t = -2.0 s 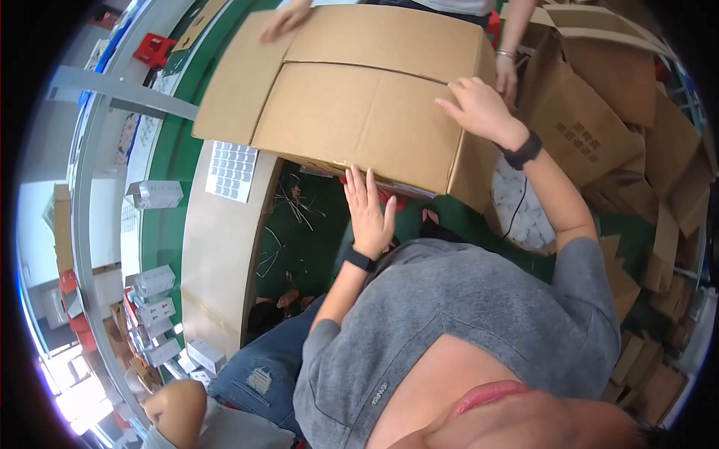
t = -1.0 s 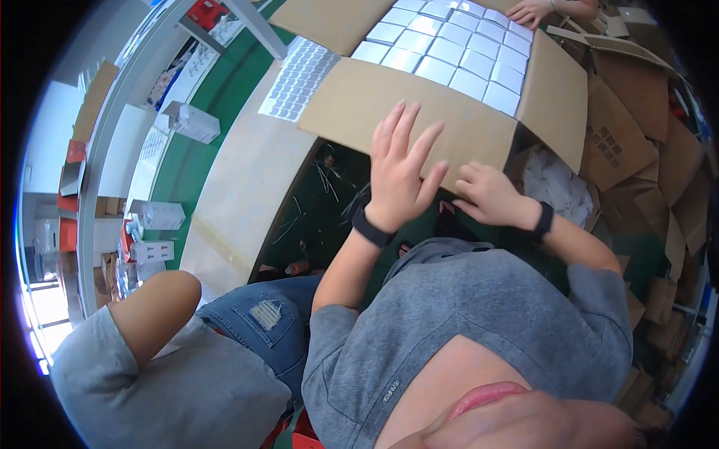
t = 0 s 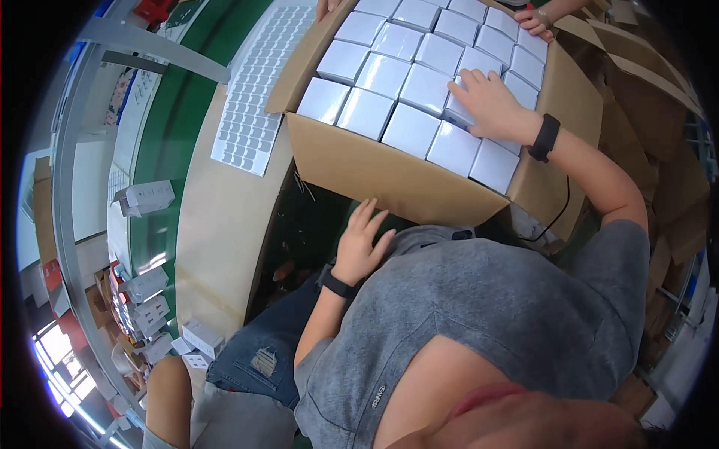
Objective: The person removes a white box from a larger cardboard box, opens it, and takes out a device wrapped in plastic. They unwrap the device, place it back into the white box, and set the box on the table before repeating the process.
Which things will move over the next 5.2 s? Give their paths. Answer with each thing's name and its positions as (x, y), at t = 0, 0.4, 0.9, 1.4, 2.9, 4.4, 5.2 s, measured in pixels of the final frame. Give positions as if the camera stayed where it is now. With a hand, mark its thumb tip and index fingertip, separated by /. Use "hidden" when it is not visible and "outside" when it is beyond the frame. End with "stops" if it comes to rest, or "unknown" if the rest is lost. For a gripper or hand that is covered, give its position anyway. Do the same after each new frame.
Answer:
small white product box: (466, 99) (476, 98) (459, 110) (254, 176) (236, 203) (210, 187) (210, 186)
left hand: (394, 234)/(389, 211) (354, 194)/(353, 173) (332, 194)/(309, 146) (263, 188)/(216, 176) (222, 203)/(238, 177) (192, 200)/(184, 193) (210, 197)/(202, 185)
right hand: (474, 122)/(455, 84) (481, 118)/(463, 84) (451, 146)/(382, 88) (253, 194)/(224, 156) (218, 193)/(200, 192) (234, 174)/(229, 173) (222, 177)/(218, 174)

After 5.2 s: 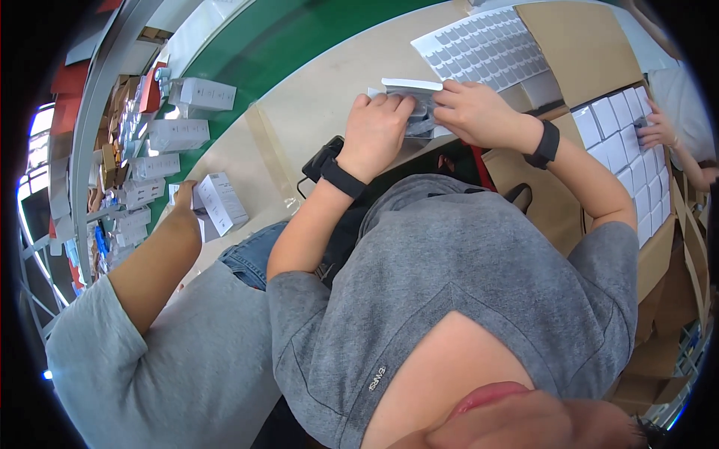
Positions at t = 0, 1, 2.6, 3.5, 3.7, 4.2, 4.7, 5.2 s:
small white product box: (413, 110) (371, 145) (328, 13) stops
small white product box: hidden hidden (630, 188) (501, 74) (406, 78) (410, 82) (383, 116) (436, 131)
small white product box: hidden hidden (618, 162) (630, 155) (622, 145) (662, 144) (453, 73) (457, 68)
light blue device in plastic wrap: (417, 112) (354, 135) hidden hidden hidden hidden hidden hidden
left hand: (405, 123)/(411, 104) (362, 153)/(290, 112) (577, 180)/(583, 179) (510, 116)/(486, 54) (428, 90)/(382, 74) (429, 100)/(386, 80) (409, 128)/(350, 119) (463, 158)/(389, 110)
right hand: (446, 122)/(446, 115) (428, 160)/(410, 115) (622, 185)/(638, 193) (630, 158)/(641, 161) (616, 140)/(635, 138) (661, 179)/(683, 146) (461, 85)/(432, 47) (470, 145)/(423, 101)

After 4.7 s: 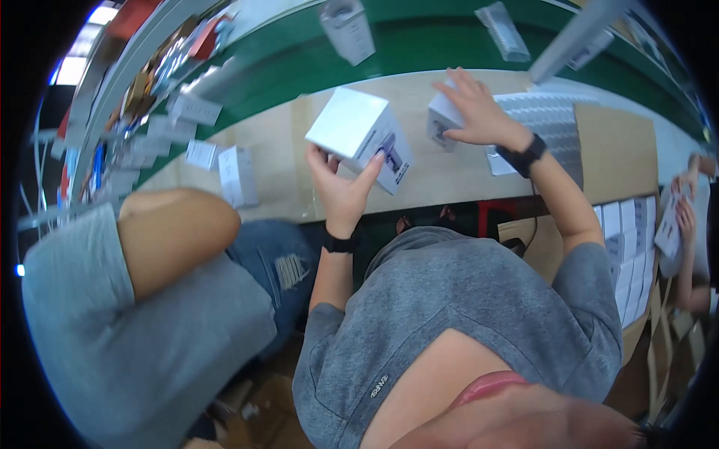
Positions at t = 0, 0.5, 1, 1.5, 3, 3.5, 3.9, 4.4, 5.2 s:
small white product box: (362, 137) (413, 166) (410, 193) (428, 200) (391, 170) (381, 166) (383, 152) (374, 163) (359, 144)
left hand: (384, 157)/(327, 131) (434, 201)/(370, 128) (429, 219)/(386, 164) (446, 228)/(417, 172) (389, 177)/(380, 151) (385, 175)/(370, 140) (368, 160)/(357, 136) (339, 159)/(348, 172) (339, 163)/(339, 157)
right hand: (453, 132)/(437, 84) (446, 192)/(409, 134) (428, 188)/(398, 148) (453, 197)/(431, 167) (401, 164)/(395, 157) (385, 160)/(377, 145) (377, 120)/(380, 115) (377, 116)/(382, 115) (372, 189)/(369, 177)

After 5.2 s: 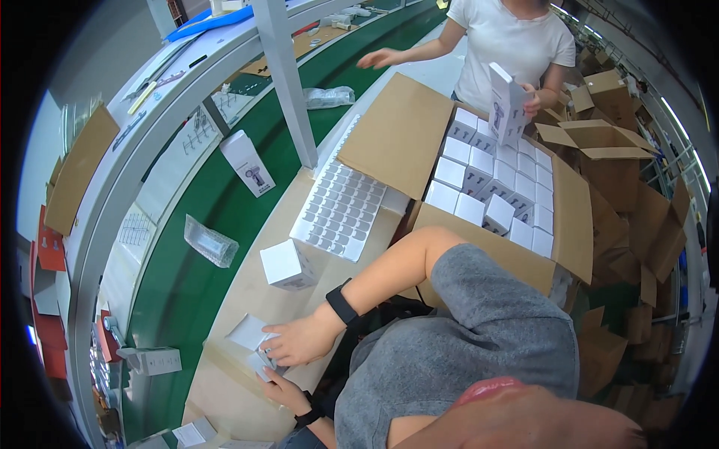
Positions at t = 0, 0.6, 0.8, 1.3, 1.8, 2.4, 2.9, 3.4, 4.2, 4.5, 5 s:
small white product box: (261, 346) (271, 345) (273, 344) (271, 345) (274, 342) (273, 341) (287, 377) (215, 248) (241, 202) stops
small white product box: (288, 266) (288, 266) (288, 266) (288, 266) (288, 266) (288, 266) (288, 266) (288, 266) (281, 277) (281, 291) (296, 322)
light blue device in plastic wrap: hidden hidden hidden (266, 352) (270, 351) (275, 351) (285, 390) (199, 220) hidden hidden hidden
left hand: (265, 370)/(261, 364) (280, 361)/(275, 358) (284, 362)/(281, 362) (275, 364)/(270, 360) (287, 355)/(270, 342) (283, 363)/(267, 344) (300, 395)/(273, 379) (234, 415)/(180, 447) (290, 286)/(253, 284) (276, 320)/(233, 275) (290, 347)/(254, 313)
right hand: (300, 365)/(290, 361) (297, 357)/(293, 349) (303, 354)/(301, 347) (300, 354)/(295, 345) (302, 353)/(295, 346) (315, 342)/(299, 340) (341, 378)/(301, 375) (235, 265)/(206, 192) (266, 261)/(240, 235) (290, 302)/(246, 264) (321, 319)/(267, 298)

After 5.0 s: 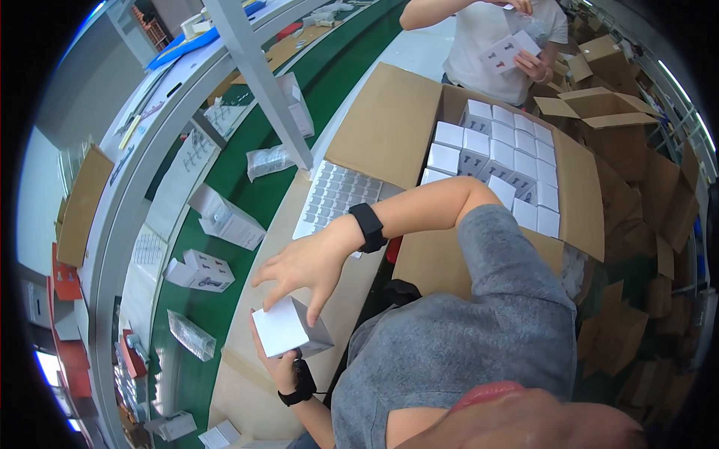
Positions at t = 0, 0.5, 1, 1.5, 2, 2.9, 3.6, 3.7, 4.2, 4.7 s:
small white product box: (290, 329) (298, 317) (321, 324) (315, 337) (309, 339) (287, 297) (281, 305) (280, 315) (291, 308) (287, 298)
left hand: (288, 352)/(257, 321) (293, 339)/(269, 316) (335, 332)/(289, 304) (333, 340)/(291, 316) (325, 335)/(287, 317) (312, 312)/(274, 296) (307, 315)/(272, 306) (310, 317)/(273, 307) (320, 309)/(280, 298) (318, 302)/(279, 287)
right hand: (315, 325)/(259, 308) (315, 331)/(263, 308) (333, 317)/(310, 304) (331, 332)/(313, 322) (324, 329)/(304, 321) (310, 306)/(290, 298) (297, 318)/(278, 312) (293, 318)/(273, 311) (311, 311)/(298, 305) (312, 295)/(289, 293)

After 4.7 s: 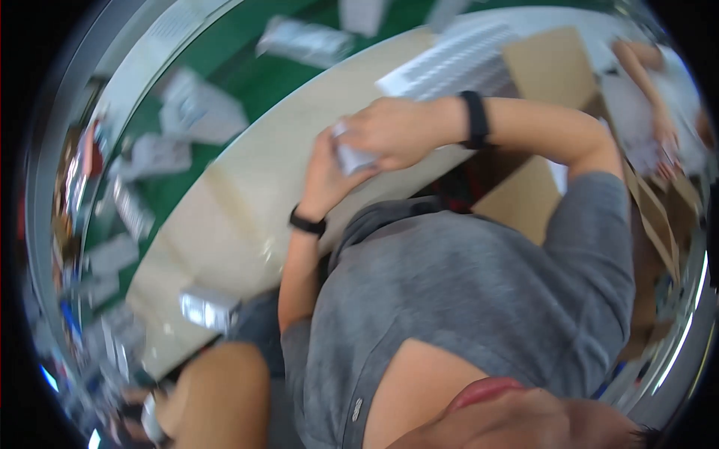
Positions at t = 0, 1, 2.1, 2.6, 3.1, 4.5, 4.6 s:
small white product box: (357, 148) (369, 148) (349, 150) (346, 135) (361, 118) stops
left hand: (377, 171)/(338, 126) (385, 174)/(347, 128) (328, 157)/(323, 146) (339, 145)/(325, 114) (354, 128)/(345, 120) (345, 128)/(340, 128) (347, 127)/(342, 127)
right hand: (385, 161)/(357, 142) (409, 157)/(378, 143) (394, 167)/(383, 155) (387, 148)/(382, 147) (385, 143)/(383, 133) (379, 125)/(376, 122) (378, 123)/(373, 120)

